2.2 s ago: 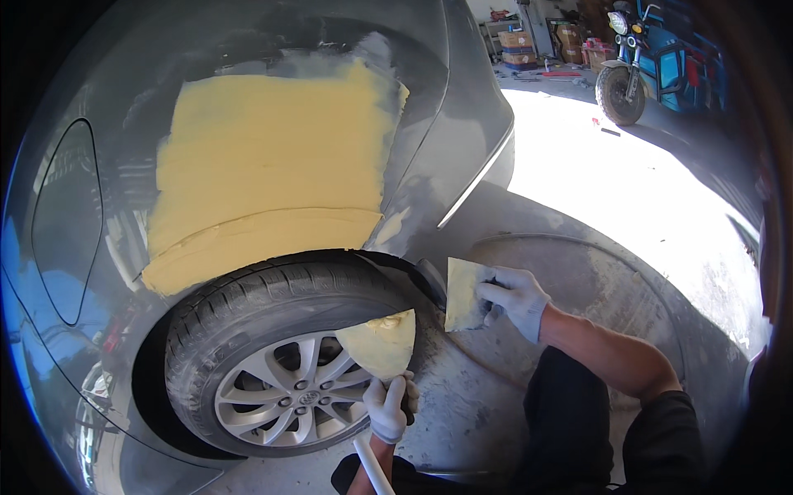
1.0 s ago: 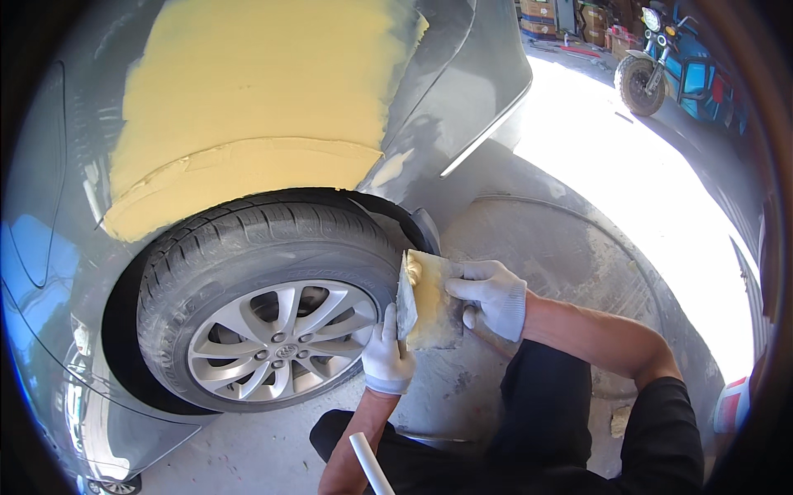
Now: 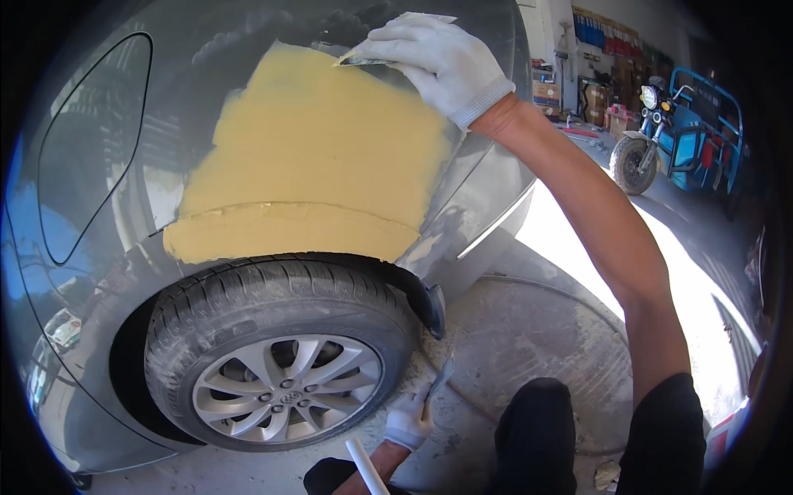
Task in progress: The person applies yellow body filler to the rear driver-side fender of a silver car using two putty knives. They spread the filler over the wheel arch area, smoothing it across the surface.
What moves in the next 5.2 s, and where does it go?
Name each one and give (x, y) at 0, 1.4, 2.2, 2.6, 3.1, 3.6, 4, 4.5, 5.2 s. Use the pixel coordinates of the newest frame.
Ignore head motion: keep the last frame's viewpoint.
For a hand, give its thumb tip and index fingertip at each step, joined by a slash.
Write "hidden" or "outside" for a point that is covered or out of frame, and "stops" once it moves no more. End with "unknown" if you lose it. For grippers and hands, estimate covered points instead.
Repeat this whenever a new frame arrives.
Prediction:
fan-shaped putty knife with dark handle: (441, 377) (452, 393) (448, 386) (453, 388) (456, 390) (419, 370) (405, 373) (400, 375) (388, 368)
rectangular metal filler spreader: (390, 37) (469, 132) (383, 39) (400, 71) (464, 139) (496, 243) (434, 335) (452, 349) (458, 365)
left hand: (429, 402)/(428, 382) (435, 414)/(440, 394) (434, 406)/(436, 390) (435, 412)/(437, 392) (437, 415)/(440, 393) (416, 391)/(429, 411) (394, 395)/(413, 418) (389, 399)/(410, 418) (383, 389)/(404, 405)
right hand: (401, 60)/(367, 47) (487, 163)/(454, 149) (405, 76)/(367, 64) (425, 100)/(383, 91) (486, 169)/(451, 159) (513, 249)/(505, 235) (453, 336)/(437, 325) (469, 350)/(454, 344) (460, 349)/(459, 349)

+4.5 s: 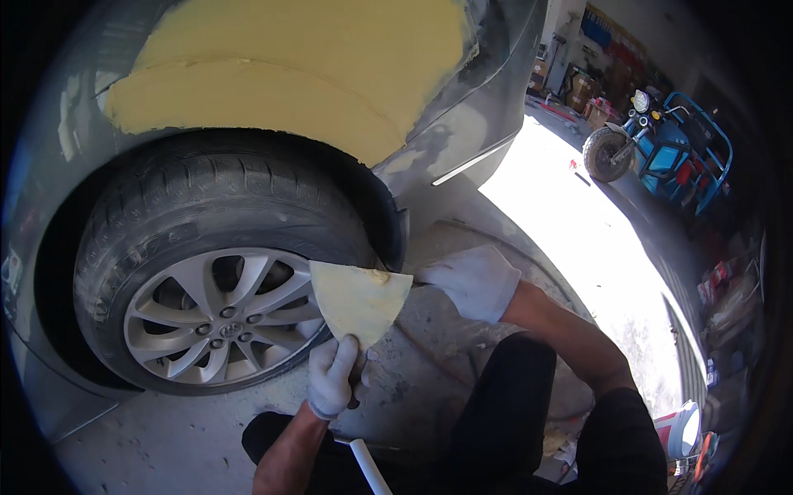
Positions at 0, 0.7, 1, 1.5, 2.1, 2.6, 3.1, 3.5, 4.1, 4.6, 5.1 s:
fan-shaped putty knife with dark handle: (358, 307) (344, 298) (338, 306) (348, 335) (360, 325) (356, 343) (352, 347) (343, 343) (345, 345) (352, 346) (352, 346)
rectangular metal filler spreader: (419, 281) (420, 302) (404, 298) (402, 279) (435, 172) (420, 161) (384, 174) (409, 208) (441, 162) (413, 171) (392, 181)
left hand: (346, 335)/(368, 359) (338, 323)/(360, 343) (346, 335)/(349, 326) (358, 352)/(353, 325) (358, 358)/(359, 359) (353, 375)/(352, 382) (345, 379)/(346, 389) (340, 379)/(340, 386) (343, 376)/(342, 389) (346, 382)/(345, 386) (346, 381)/(346, 384)
right hand: (437, 284)/(421, 276) (424, 284)/(421, 285) (418, 279)/(410, 280) (419, 264)/(410, 269) (447, 174)/(448, 160) (415, 181)/(422, 162) (372, 202)/(384, 173) (409, 223)/(415, 203) (448, 162)/(445, 151) (419, 185)/(423, 162) (390, 202)/(397, 178)

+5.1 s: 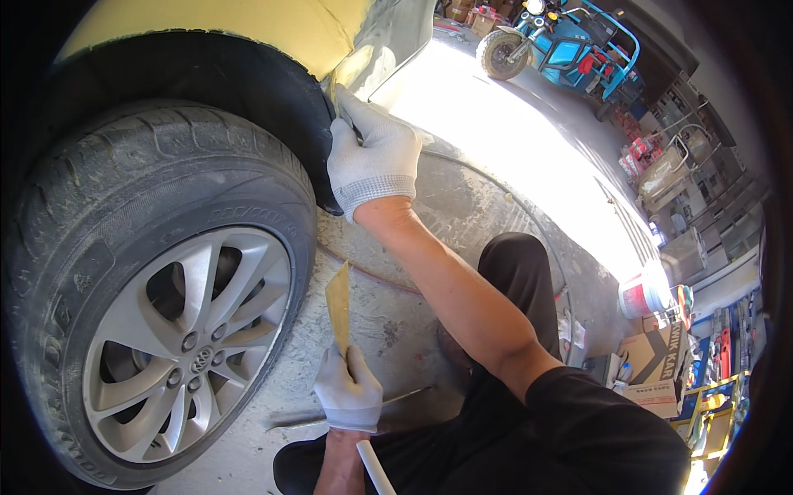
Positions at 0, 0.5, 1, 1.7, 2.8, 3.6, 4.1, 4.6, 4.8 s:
rectangular metal filler spreader: (338, 99) (377, 116) (375, 70) (342, 91) (380, 114) (363, 73) (329, 98) (376, 115) (390, 81)
right hand: (342, 123)/(342, 95) (390, 118)/(389, 96) (383, 75)/(381, 55) (350, 106)/(349, 77) (402, 121)/(392, 99) (368, 86)/(368, 60) (336, 122)/(333, 90) (395, 114)/(391, 90) (404, 68)/(402, 50)

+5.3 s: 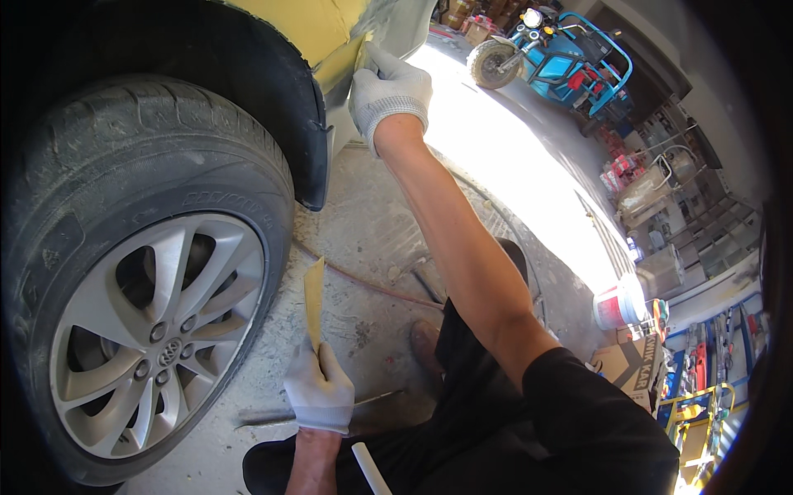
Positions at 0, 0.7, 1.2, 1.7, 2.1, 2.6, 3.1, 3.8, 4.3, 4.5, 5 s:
fan-shaped putty knife with dark handle: (313, 307) (312, 307) (294, 300) (304, 305) (291, 290) (362, 274) (282, 261) (257, 268) (246, 276) (246, 276) (252, 271)
rectangular metal filler spreader: (362, 62) (300, 135) (365, 144) (326, 242) (359, 259) (382, 235) (365, 237) (355, 204) stops
left hand: (323, 348)/(322, 349) (320, 348)/(320, 346) (310, 334)/(328, 354) (301, 336)/(336, 354) (294, 325)/(334, 344) (349, 306)/(375, 331) (280, 298)/(322, 316) (279, 302)/(308, 308) (272, 308)/(299, 308) (273, 309)/(301, 310) (280, 304)/(302, 305)
right hand: (364, 72)/(370, 50) (321, 151)/(319, 119) (382, 143)/(375, 118) (379, 247)/(341, 237) (389, 250)/(354, 243) (351, 218)/(326, 222) (356, 220)/(334, 209) (359, 183)/(360, 190) (359, 183)/(359, 189) (354, 184)/(359, 192) (362, 183)/(353, 184)

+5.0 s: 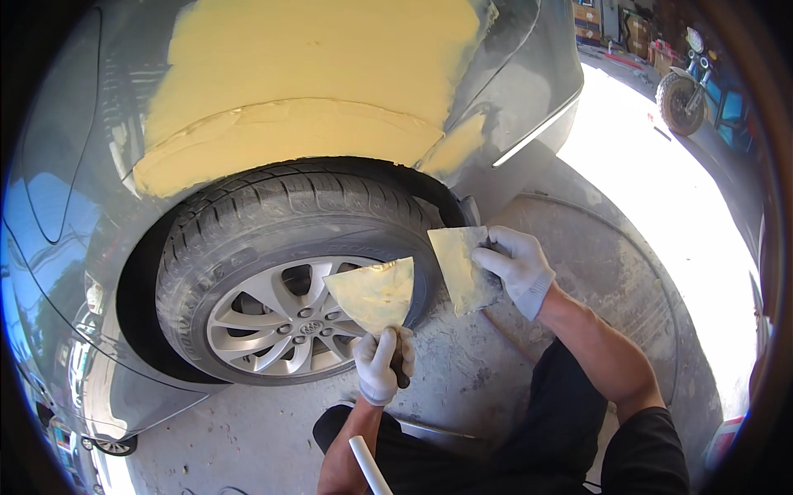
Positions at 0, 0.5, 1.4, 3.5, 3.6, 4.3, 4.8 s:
fan-shaped putty knife with dark handle: (375, 299) (385, 298) (388, 293) (362, 305) (356, 305) (406, 318) (404, 322)
rectangular metal filler spreader: (465, 267) (472, 268) (469, 265) (460, 303) (454, 297) (215, 223) (199, 199)
left hand: (386, 328)/(405, 334) (395, 326)/(412, 331) (396, 324)/(414, 328) (362, 336)/(390, 360) (356, 334)/(385, 356) (409, 335)/(427, 354) (412, 335)/(429, 355)
right hand: (477, 254)/(472, 253) (480, 251)/(478, 253) (480, 249)/(473, 247) (451, 292)/(450, 295) (455, 284)/(450, 287) (222, 222)/(237, 223) (199, 191)/(213, 197)

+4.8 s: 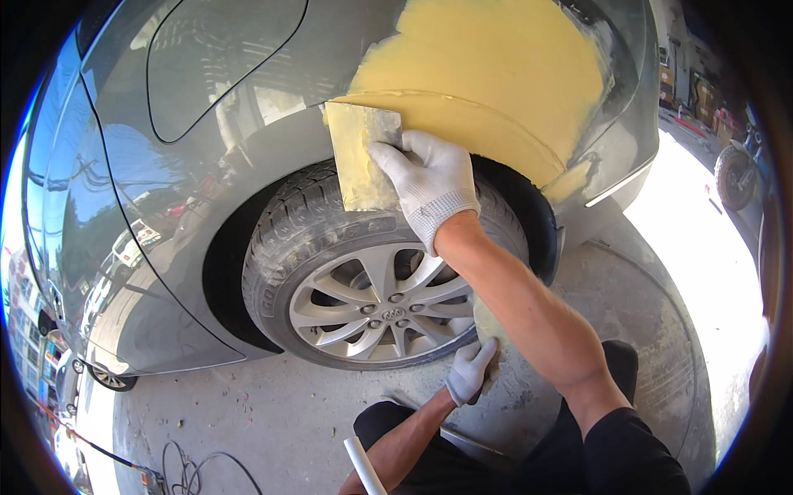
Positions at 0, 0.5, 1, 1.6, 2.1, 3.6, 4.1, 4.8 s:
rectangular metal filler spreader: (367, 156) (373, 155) (383, 154) (394, 153) (402, 153) (430, 154) (439, 157) (452, 156)
right hand: (374, 149)/(378, 159) (383, 149)/(391, 162) (392, 151)/(400, 165) (403, 149)/(410, 165) (411, 150)/(417, 163) (440, 152)/(441, 165) (448, 154)/(449, 178) (462, 153)/(459, 175)

